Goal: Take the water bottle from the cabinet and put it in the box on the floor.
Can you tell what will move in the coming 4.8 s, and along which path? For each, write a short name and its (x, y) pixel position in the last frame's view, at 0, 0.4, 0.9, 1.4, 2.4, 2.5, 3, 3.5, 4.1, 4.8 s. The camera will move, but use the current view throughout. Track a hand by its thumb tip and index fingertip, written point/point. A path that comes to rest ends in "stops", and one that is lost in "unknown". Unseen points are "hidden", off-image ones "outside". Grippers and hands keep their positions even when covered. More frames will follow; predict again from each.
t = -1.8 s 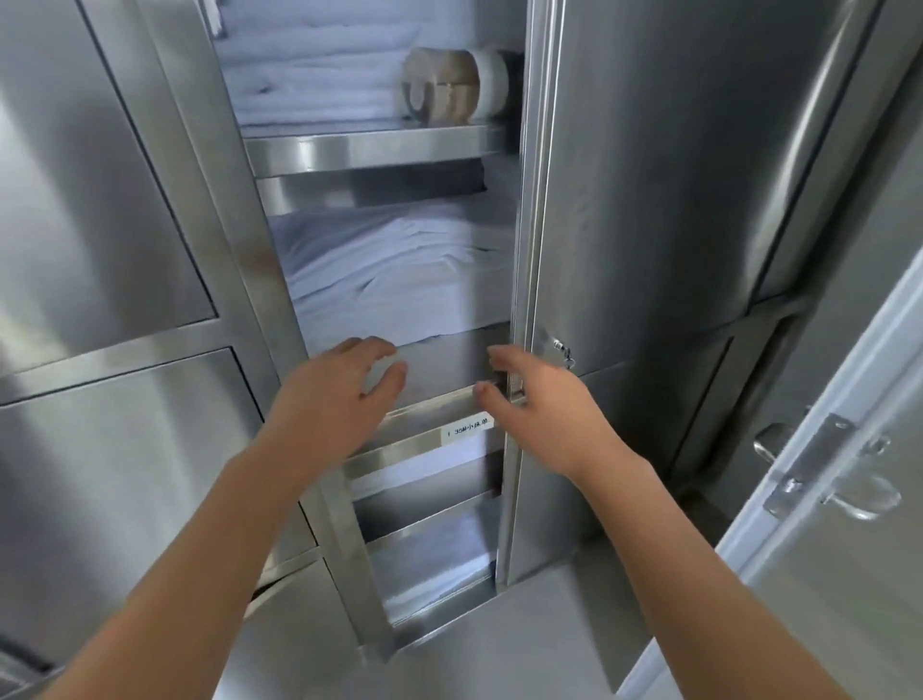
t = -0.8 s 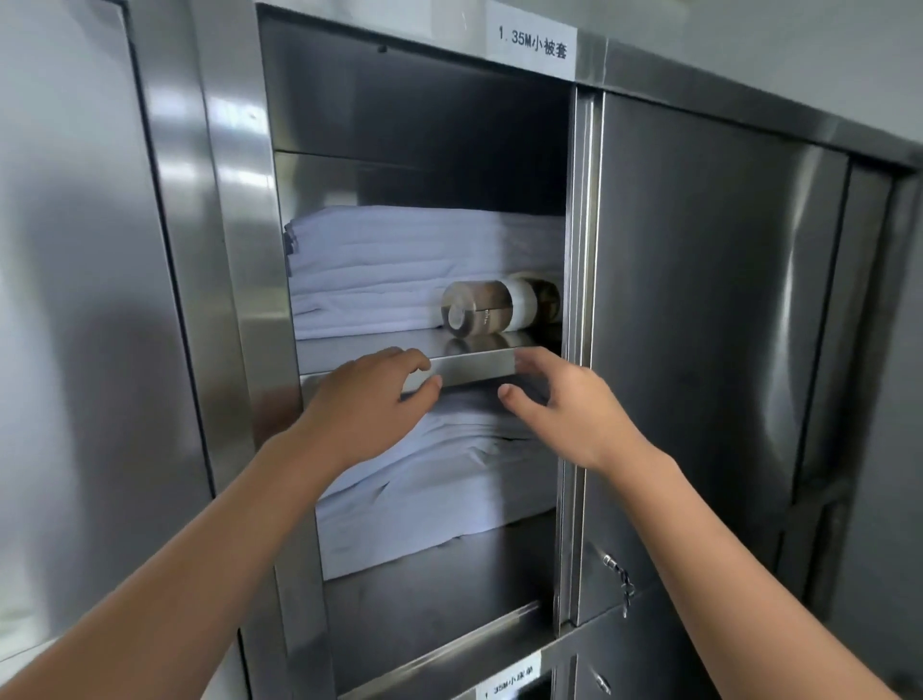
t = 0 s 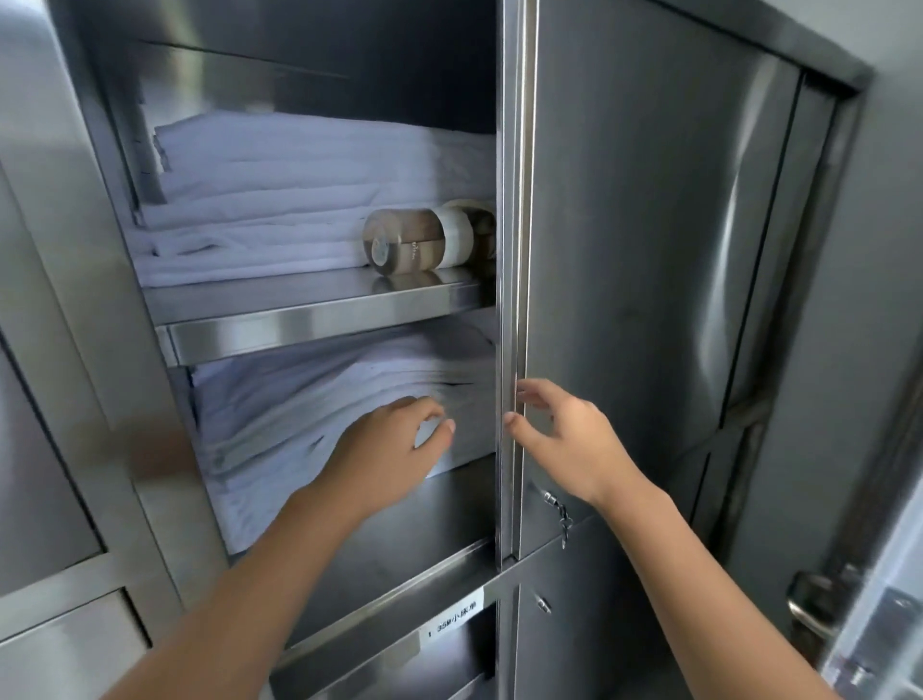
stainless steel sliding cabinet door: (642, 260) (642, 260) (642, 260) (644, 293) (702, 250) stops
left hand: (449, 424)/(444, 421) (478, 461)/(469, 456) (511, 494)/(495, 457) (535, 495)/(504, 450) (505, 389)/(489, 373) (499, 365)/(479, 349) (498, 275)/(483, 261) (454, 231)/(435, 205) (441, 263)/(423, 208) (447, 253)/(422, 213)
right hand: (505, 413)/(519, 385) (522, 448)/(532, 419) (540, 480)/(547, 453) (569, 489)/(571, 464) (560, 408)/(555, 380) (545, 391)/(541, 365) (518, 335)/(515, 308) (528, 307)/(526, 281) (531, 308)/(527, 282) (516, 293)/(510, 266)

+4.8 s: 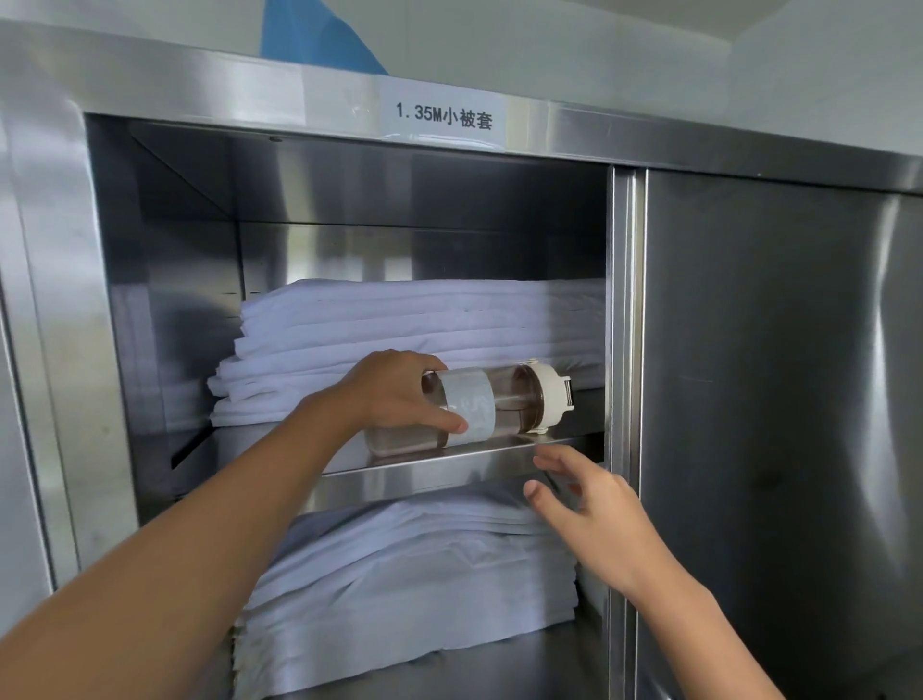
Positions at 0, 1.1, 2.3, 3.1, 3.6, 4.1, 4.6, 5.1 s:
translucent brown water bottle with cream lid: (467, 404) (489, 475) outside hidden hidden hidden hidden hidden
left hand: (463, 425)/(449, 376) (500, 510)/(457, 454) outside unknown
right hand: (529, 481)/(533, 441) (569, 547)/(576, 504) outside unknown

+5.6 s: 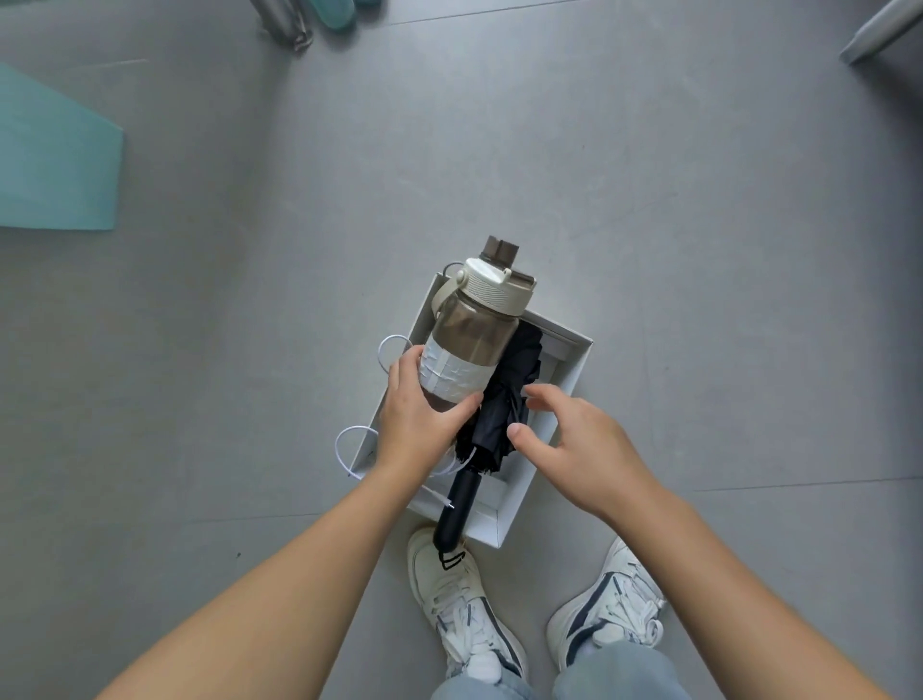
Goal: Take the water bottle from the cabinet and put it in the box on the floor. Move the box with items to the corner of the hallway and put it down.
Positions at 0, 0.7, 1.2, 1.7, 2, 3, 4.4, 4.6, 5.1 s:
left hand: (483, 396)/(436, 351) (441, 411)/(427, 403) (336, 539)/(351, 519) (272, 635)/(296, 565) unknown
right hand: (513, 420)/(525, 380) (513, 446)/(525, 397) (514, 548)/(525, 467) (499, 645)/(526, 474) unknown

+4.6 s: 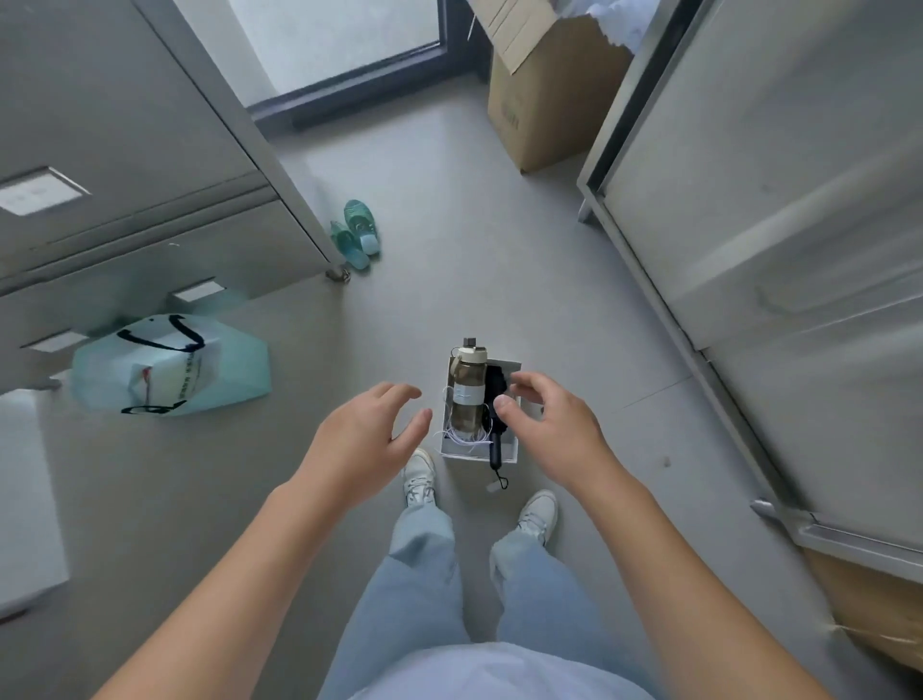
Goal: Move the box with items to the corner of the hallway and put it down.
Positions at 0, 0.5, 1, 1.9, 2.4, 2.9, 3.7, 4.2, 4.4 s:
white coiled charging cable: (467, 437) (467, 437) (467, 437) (467, 437) (466, 440) (467, 440) (471, 450) (466, 461) (465, 463)
white open box: (482, 411) (482, 411) (482, 411) (482, 411) (482, 410) (483, 411) (487, 425) (483, 434) (481, 434)
left hand: (426, 410)/(420, 396) (447, 424)/(440, 418) (442, 428)/(433, 423) (448, 422)/(445, 417) (447, 424)/(448, 417) (446, 423)/(444, 410) (445, 437)/(456, 421) (445, 446)/(445, 427) (444, 445)/(444, 428)
right hand: (499, 396)/(509, 376) (504, 420)/(516, 411) (507, 430)/(518, 423) (514, 426)/(515, 430) (514, 428)/(514, 426) (515, 428)/(517, 420) (525, 439)/(524, 429) (519, 447)/(521, 439) (517, 448)/(521, 434)

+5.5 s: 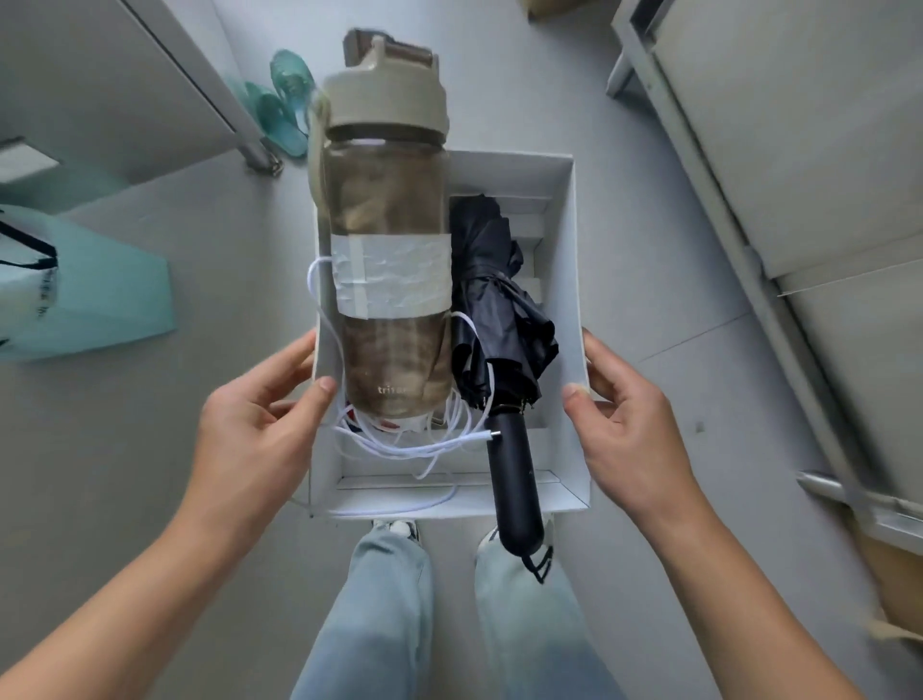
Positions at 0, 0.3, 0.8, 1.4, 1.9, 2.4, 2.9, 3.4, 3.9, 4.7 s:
white open box: (448, 335) (386, 101) hidden hidden hidden hidden hidden hidden hidden hidden
right hand: (569, 387)/(571, 327) outside/(921, 167) unknown

